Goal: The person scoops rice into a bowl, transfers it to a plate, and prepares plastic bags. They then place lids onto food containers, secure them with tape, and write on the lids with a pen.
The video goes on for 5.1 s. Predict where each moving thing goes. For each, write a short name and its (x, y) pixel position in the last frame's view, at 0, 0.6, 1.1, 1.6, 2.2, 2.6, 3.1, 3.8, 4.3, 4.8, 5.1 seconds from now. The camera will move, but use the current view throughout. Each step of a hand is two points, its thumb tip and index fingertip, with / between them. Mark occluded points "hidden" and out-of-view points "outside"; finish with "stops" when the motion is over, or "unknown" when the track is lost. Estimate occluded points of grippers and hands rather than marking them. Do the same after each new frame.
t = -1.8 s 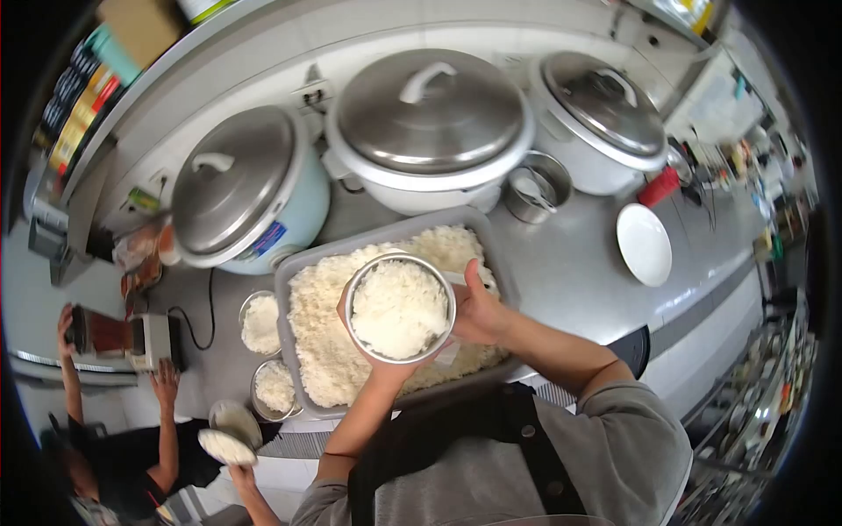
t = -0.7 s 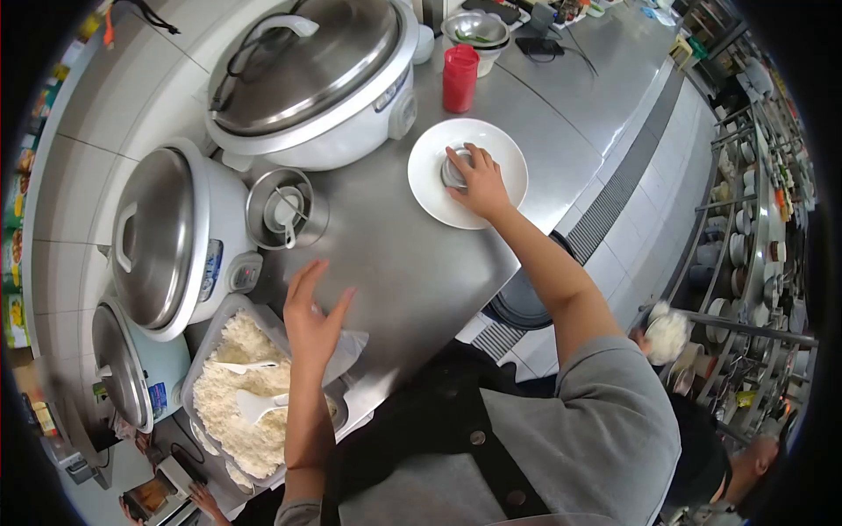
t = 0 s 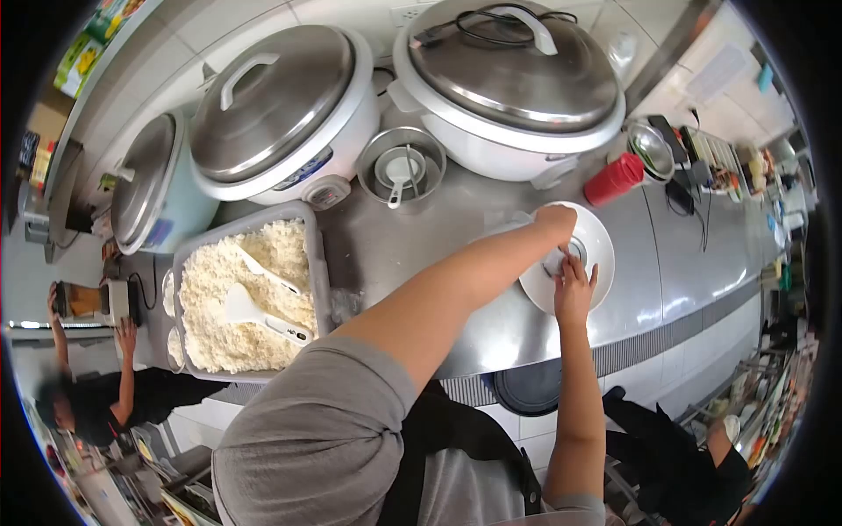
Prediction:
clear plastic bag with blue print: (508, 222) hidden hidden hidden hidden hidden (178, 326) (178, 326) (176, 337) (173, 353) (171, 366)
left hand: (563, 253)/(561, 227) (314, 327)/(323, 295) (168, 307)/(173, 310) (166, 298)/(175, 309) (167, 298)/(176, 309) (167, 296)/(175, 307) (170, 297)/(175, 308) (171, 298)/(176, 308) (169, 297)/(175, 307) (153, 302)/(152, 302) (141, 304)/(138, 299)
right hand: (560, 278)/(565, 260) (543, 276)/(563, 248) (128, 254)/(120, 243) (125, 170)/(127, 163) (122, 174)/(126, 163) (195, 96)/(200, 90) (224, 93)/(228, 94) (223, 94)/(224, 95) (209, 102)/(216, 98) (122, 194)/(124, 186) (362, 384)/(359, 370)

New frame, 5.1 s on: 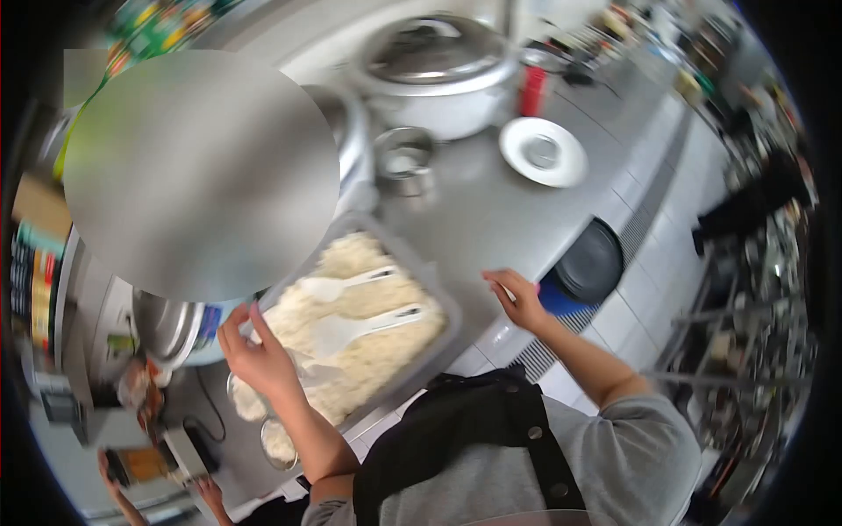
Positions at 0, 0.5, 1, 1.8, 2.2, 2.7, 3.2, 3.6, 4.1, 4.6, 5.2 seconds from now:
clear plastic bag with blue print: (313, 375) (597, 334) (711, 276) (754, 209) (729, 142) (715, 99) (708, 75) (699, 60) (689, 53) (677, 45) (677, 31)
left hand: (254, 308)/(246, 311) (637, 320)/(634, 312) (729, 251)/(727, 249) (748, 196)/(746, 180) (723, 129)/(720, 128) (710, 87)/(708, 87) (704, 61)/(702, 61) (687, 47)/(686, 48) (677, 43)/(673, 40) (671, 37)/(671, 38) (670, 27)/(672, 30)
right hand: (494, 289)/(486, 273) (629, 402)/(635, 397) (719, 272)/(713, 274) (754, 200)/(754, 197) (727, 135)/(726, 129) (726, 117)/(725, 119) (715, 88)/(715, 87) (709, 65)/(709, 67) (692, 52)/(694, 54) (677, 43)/(675, 44) (680, 33)/(679, 30)

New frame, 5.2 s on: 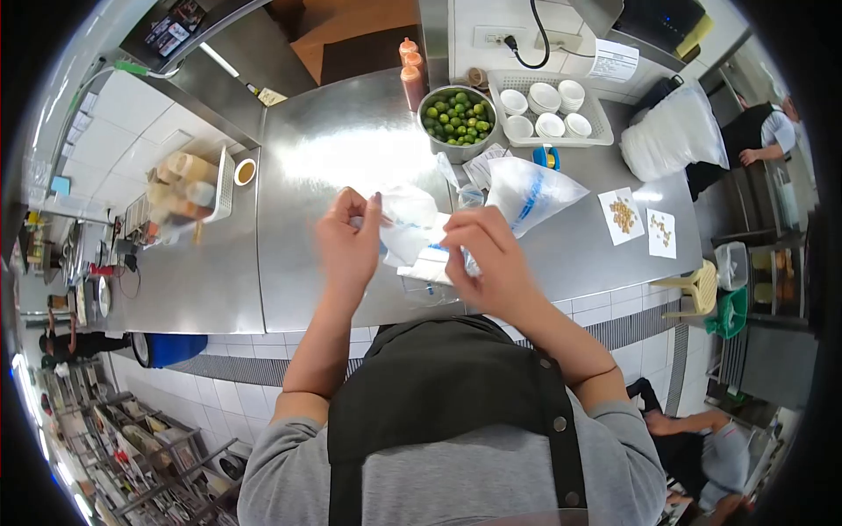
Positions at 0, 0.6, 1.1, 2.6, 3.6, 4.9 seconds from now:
clear plastic bag with blue print: (414, 237) (442, 264) (507, 294) (517, 200) hidden hidden
left hand: (377, 196)/(370, 218) (434, 305)/(420, 259) (481, 256)/(485, 254) (488, 191)/(475, 175) (364, 238)/(363, 233) (334, 226)/(314, 193)
right hand: (445, 258)/(443, 241) (467, 281)/(467, 269) (554, 260)/(557, 258) (549, 210)/(547, 206) (385, 243)/(379, 225) (411, 267)/(417, 232)

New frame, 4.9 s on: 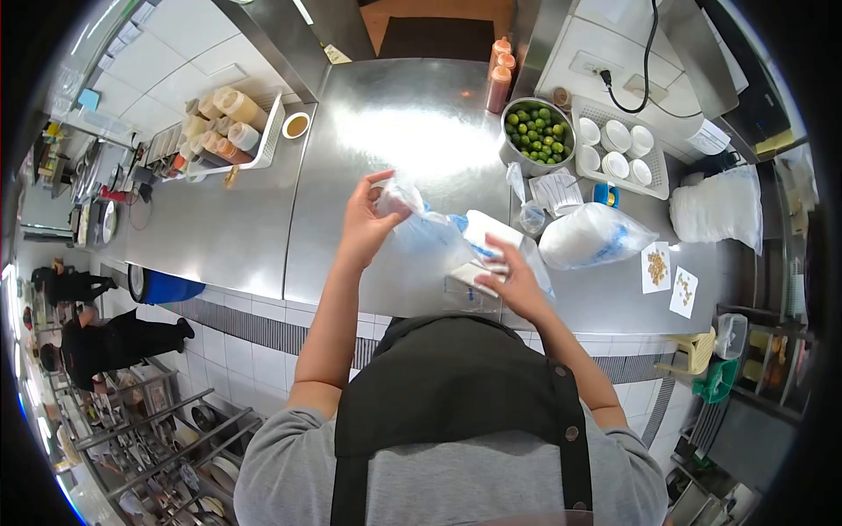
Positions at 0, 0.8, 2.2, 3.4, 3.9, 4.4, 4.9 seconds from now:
clear plastic bag with blue print: (424, 230) (449, 262) (579, 317) (579, 234) (598, 241) hidden hidden
blue cloth: hidden hidden (438, 225) (438, 225) (438, 225) (425, 221) (414, 217)
left hand: (409, 214)/(394, 172) (457, 203)/(446, 212) (574, 261)/(572, 282) (554, 223)/(554, 214) (582, 253)/(570, 206) (456, 226)/(440, 202) (437, 231)/(429, 207)
right hand: (478, 276)/(487, 240) (484, 231)/(485, 234) (617, 312)/(617, 320) (587, 238)/(595, 225) (611, 261)/(619, 237) (547, 299)/(572, 281) (490, 270)/(494, 264)

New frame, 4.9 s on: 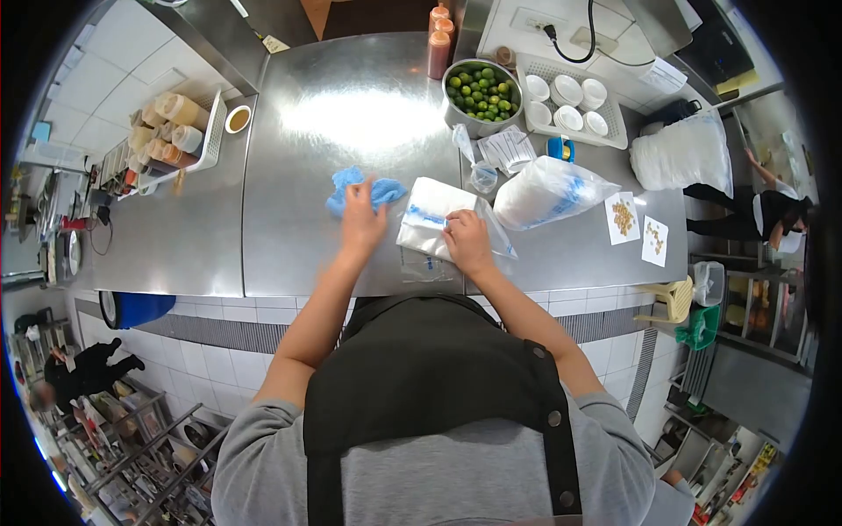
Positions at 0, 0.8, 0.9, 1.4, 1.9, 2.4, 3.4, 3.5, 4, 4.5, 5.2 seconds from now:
clear plastic bag with blue print: (437, 218) (422, 212) (412, 219) (348, 219) (377, 224) (393, 245) (235, 286) (214, 273) (151, 222) (162, 226) (256, 291)
white paper bowl of food: hidden hidden hidden hidden (111, 244) (111, 244) (111, 244) (111, 244) (112, 239) (129, 234) (234, 211)
left hand: (385, 203)/(373, 179) (413, 223)/(413, 169) (402, 232)/(404, 184) (323, 192)/(308, 200) (355, 223)/(350, 196) (373, 221)/(375, 198) (218, 234)/(228, 239) (187, 234)/(191, 241) (119, 233)/(125, 227) (134, 240)/(140, 234) (245, 240)/(260, 250)
right hand: (446, 235)/(449, 229) (421, 217)/(447, 178) (410, 215)/(422, 179) (398, 193)/(397, 194) (402, 194)/(417, 214) (434, 199)/(443, 209) (212, 265)/(215, 263) (215, 261)/(214, 252) (286, 232)/(294, 229) (323, 258)/(333, 254) (334, 293)/(340, 294)

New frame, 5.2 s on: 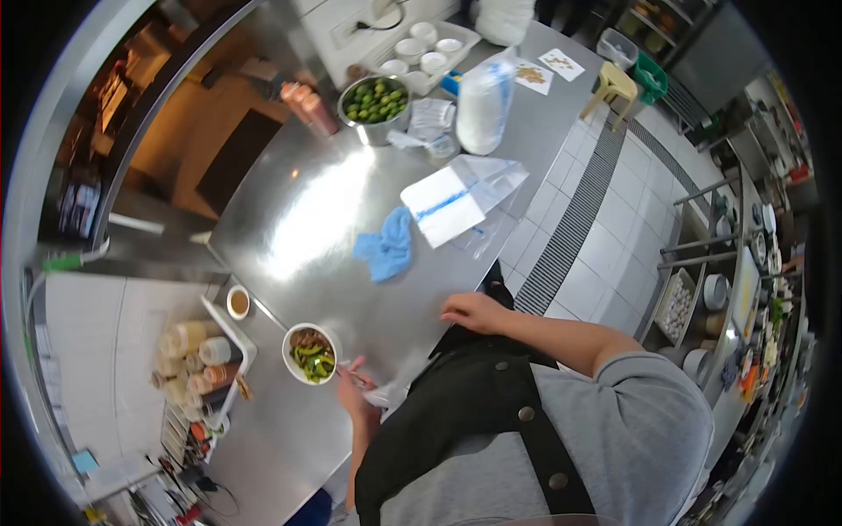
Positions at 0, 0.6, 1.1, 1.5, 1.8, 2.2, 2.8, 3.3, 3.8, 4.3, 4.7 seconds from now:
clear plastic bag with blue print: (392, 388) (528, 139) (527, 126) (530, 123) (531, 120) (538, 112) (558, 106) stops
white plastic basket of lids: hidden hidden hidden hidden hidden (575, 123) (588, 112) stops
round clear plastic lid: hidden hidden hidden hidden hidden hidden (582, 104) (569, 112) (592, 102) (613, 116) (593, 146)
left hand: (343, 363)/(361, 358) (578, 139)/(558, 136) (573, 128)/(562, 124) (573, 128)/(563, 123) (573, 128)/(563, 123) (574, 127)/(566, 121) stops
right hand: (447, 317)/(452, 314) (553, 189)/(556, 196) (563, 126)/(551, 128) (559, 121)/(550, 124) (568, 120)/(559, 123) (580, 134)/(571, 137) (596, 125)/(599, 127) (568, 113)/(578, 117) (591, 108)/(596, 112) (617, 126)/(618, 124) (591, 131)/(594, 138)

